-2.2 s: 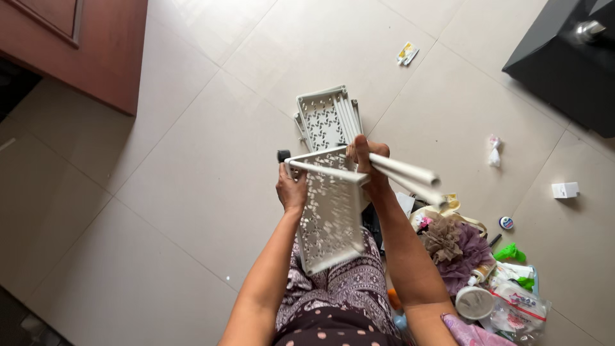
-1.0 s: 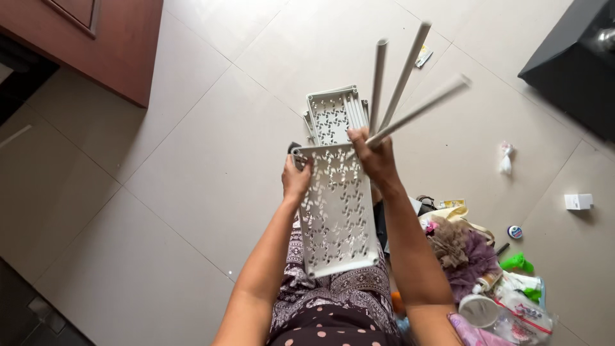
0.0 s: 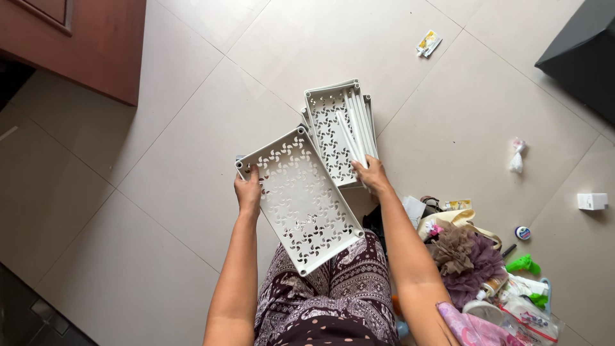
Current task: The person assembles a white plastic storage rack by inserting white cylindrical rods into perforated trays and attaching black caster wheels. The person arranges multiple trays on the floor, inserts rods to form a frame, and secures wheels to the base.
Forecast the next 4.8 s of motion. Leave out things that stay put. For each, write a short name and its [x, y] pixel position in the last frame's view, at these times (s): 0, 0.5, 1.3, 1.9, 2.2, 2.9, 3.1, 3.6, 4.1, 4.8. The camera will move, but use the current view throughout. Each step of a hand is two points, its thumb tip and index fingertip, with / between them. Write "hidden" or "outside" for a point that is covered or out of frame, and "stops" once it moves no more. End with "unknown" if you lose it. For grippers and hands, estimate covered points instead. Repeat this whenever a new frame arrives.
white perforated tray with black caster wheels: [300, 200] [336, 158] [349, 112] [334, 118] [343, 90] stops
white plastic rod: [8, 133] [8, 133] [8, 133] [8, 133] [8, 133] [8, 133] [8, 133] [8, 133] [74, 158] [200, 219]
left hand: [255, 165]/[256, 168] [302, 121]/[296, 122] [328, 162]/[317, 152] [320, 171]/[309, 168] [300, 181]/[291, 173] [208, 195]/[190, 196] [198, 193]/[179, 196] [228, 202]/[205, 203] [242, 208]/[218, 207] [213, 224]/[200, 224]
right hand: [352, 163]/[355, 166] [361, 146]/[371, 145] [378, 139]/[382, 116] [361, 142]/[371, 121] [333, 154]/[339, 128] [226, 163]/[214, 146] [200, 158]/[185, 143] [123, 131]/[103, 123] [175, 148]/[175, 148] [260, 241]/[261, 237]

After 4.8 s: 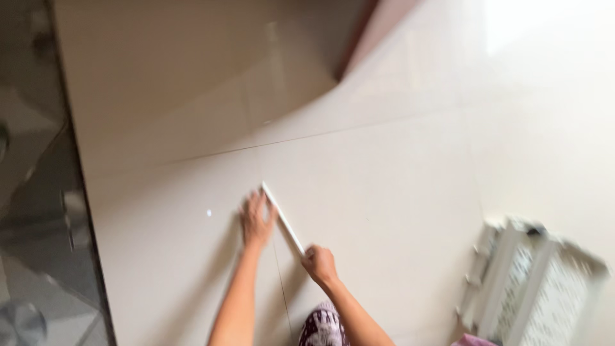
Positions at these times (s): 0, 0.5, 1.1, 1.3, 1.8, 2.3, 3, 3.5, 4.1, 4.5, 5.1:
white perforated tray with black caster wheels: [567, 298] [567, 298] [537, 280] [520, 255] [534, 255] [468, 210] [573, 231] stops
white perforated tray: [519, 284] [519, 284] [519, 284] [519, 284] [519, 284] [533, 267] [544, 274] [488, 239] [487, 252] [493, 257] [480, 256]
bundle of white plastic rods: hidden hidden hidden hidden [609, 302] [609, 302] [609, 302] [609, 302] [545, 259] [518, 249] [494, 251]
white plastic rod: [284, 221] [457, 286] outside outside outside outside hidden hidden hidden hidden hidden
left hand: [275, 206]/[262, 193] [417, 288]/[419, 268] [462, 276]/[454, 245] [439, 255]/[438, 233] [412, 239]/[416, 218] [358, 218]/[355, 195] [421, 228]/[424, 209] [426, 225]/[423, 209] [420, 244]/[419, 225] [422, 248]/[424, 228] [413, 242]/[412, 224]
right hand: [305, 259]/[307, 255] [396, 295]/[397, 299] [500, 300]/[508, 297] [509, 290]/[525, 289] [498, 288]/[504, 283] [471, 293]/[466, 296] [470, 310]/[456, 310] [469, 290]/[452, 287] [441, 242]/[469, 253] [434, 240]/[458, 249] [438, 251]/[451, 250]

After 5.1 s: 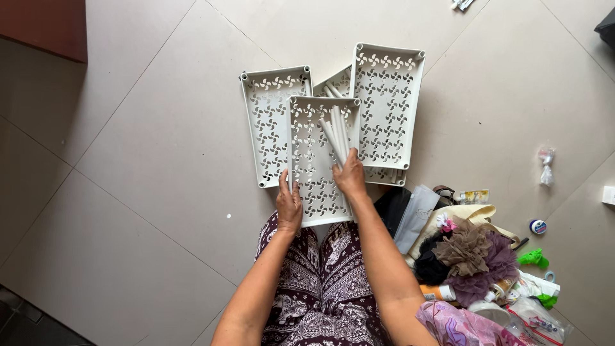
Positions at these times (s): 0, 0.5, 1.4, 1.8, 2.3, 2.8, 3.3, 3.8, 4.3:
white perforated tray: [324, 161] [289, 161] [267, 133] [276, 132] [312, 146] [289, 134] [301, 140] [295, 143] [291, 158]
white perforated tray: [386, 106] [386, 106] [480, 132] [448, 86] [395, 34] stops
white perforated tray: [386, 177] [386, 177] [386, 177] [386, 177] [386, 177] [386, 177] [386, 177] [386, 177] [411, 138]
bundle of white plastic rods: [339, 142] [351, 127] [451, 156] [448, 135] [399, 75] [364, 127] stops
left hand: [295, 183]/[286, 169] [262, 187]/[256, 181] [244, 167]/[236, 155] [241, 154]/[237, 139] [268, 152]/[271, 138] [264, 166]/[257, 159] [274, 185]/[262, 164] [270, 187]/[261, 169] [273, 207]/[260, 188]
right hand: [336, 164]/[347, 154] [347, 153]/[361, 148] [445, 174]/[457, 168] [442, 149]/[451, 145] [383, 105]/[395, 100] [412, 133]/[416, 126] [414, 149]/[442, 137] [424, 153]/[434, 147] [359, 152]/[371, 136]

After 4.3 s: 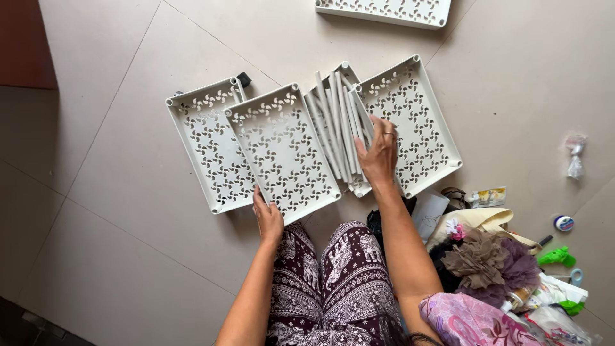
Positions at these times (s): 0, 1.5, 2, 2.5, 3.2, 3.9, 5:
white perforated tray with black caster wheels: [209, 149] [209, 149] [209, 149] [209, 149] [209, 149] [209, 149] [212, 114]
white perforated tray: [283, 154] [277, 123] [284, 136] [278, 147] stops
white perforated tray: [409, 125] [429, 50] stops
white perforated tray with hooks: [341, 130] [341, 130] [341, 130] [341, 130] [341, 130] [341, 130] [408, 116]
bundle of white plastic rods: [338, 127] [356, 94] [337, 62] [296, 116] [285, 139] [291, 154] [291, 154]
white plastic rod: hidden [205, 93] [205, 93] [205, 93] [223, 121] hidden hidden
left hand: [271, 203]/[256, 184] [287, 190]/[260, 176] [280, 198]/[270, 179] [248, 164]/[235, 157] [269, 174]/[258, 166] [297, 201]/[282, 187] [213, 181]/[209, 173]
right hand: [355, 139]/[368, 121] [358, 138]/[380, 119] [338, 116]/[361, 91] [314, 160]/[323, 133] [304, 181]/[318, 151] [353, 168]/[353, 161] [427, 169]/[437, 167]

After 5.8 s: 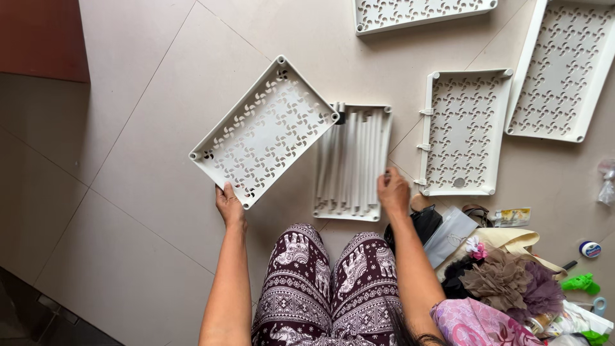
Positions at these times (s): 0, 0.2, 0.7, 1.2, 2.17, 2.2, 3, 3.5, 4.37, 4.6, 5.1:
white perforated tray with black caster wheels: [264, 133] [274, 125] [319, 131] [352, 130] [388, 65] [389, 62] [401, 41] [401, 41] [401, 41] [401, 41] [409, 30]
white perforated tray: [353, 161] [388, 155] [476, 124] [485, 106] [525, 47] [526, 47] [549, 23] stops
white perforated tray: [425, 12] [425, 12] [425, 12] [425, 12] [425, 12] [425, 12] [425, 12] [425, 12] [425, 12] [425, 12] outside
left hand: [227, 183]/[226, 175] [231, 174]/[231, 167] [261, 160]/[258, 152] [287, 120]/[285, 111] [313, 53]/[313, 44] [314, 49]/[313, 40] [301, 82]/[265, 64] [304, 79]/[270, 61] [314, 64]/[281, 44] [307, 51]/[280, 39] [339, 43]/[344, 5]
right hand: [383, 174]/[386, 171] [414, 170]/[416, 169] [497, 139]/[501, 140] [505, 133]/[507, 125] [563, 81]/[564, 74] [565, 80]/[565, 74] [414, 134]/[430, 126] [415, 126]/[432, 117] [418, 120]/[434, 113] [430, 120]/[439, 110] outside

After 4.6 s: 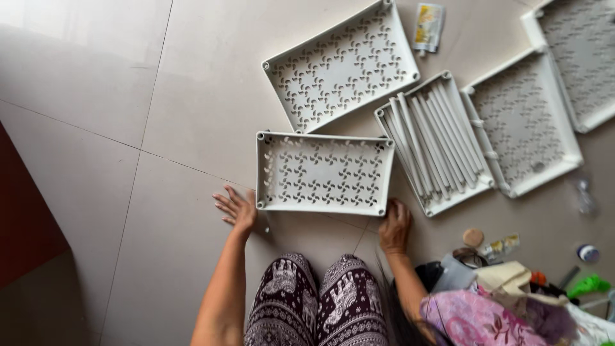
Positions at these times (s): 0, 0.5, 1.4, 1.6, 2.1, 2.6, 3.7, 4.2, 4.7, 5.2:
white perforated tray with black caster wheels: [324, 174] [330, 162] [332, 164] [320, 170] [322, 176] [314, 174] [315, 164] stops
white perforated tray: [341, 67] [349, 47] [308, 56] [318, 66] [317, 87] stops
white plastic rod: hidden hidden hidden hidden hidden [408, 129] [424, 149] [414, 145] stops
left hand: [252, 190]/[224, 186] [275, 182]/[267, 153] [279, 130]/[291, 113] [270, 137]/[276, 132] [281, 145]/[275, 119] [252, 177]/[242, 156] [305, 219]/[308, 200] [304, 219]/[307, 201] [305, 221]/[307, 201] [310, 223]/[309, 201]
right hand: [388, 214]/[392, 201] [359, 99]/[354, 96] [332, 117]/[329, 114] [339, 125]/[338, 119] [413, 127]/[412, 121] [414, 159]/[424, 156] [405, 147]/[407, 142] [397, 145]/[400, 141] [395, 142]/[398, 137] [394, 142]/[396, 139]

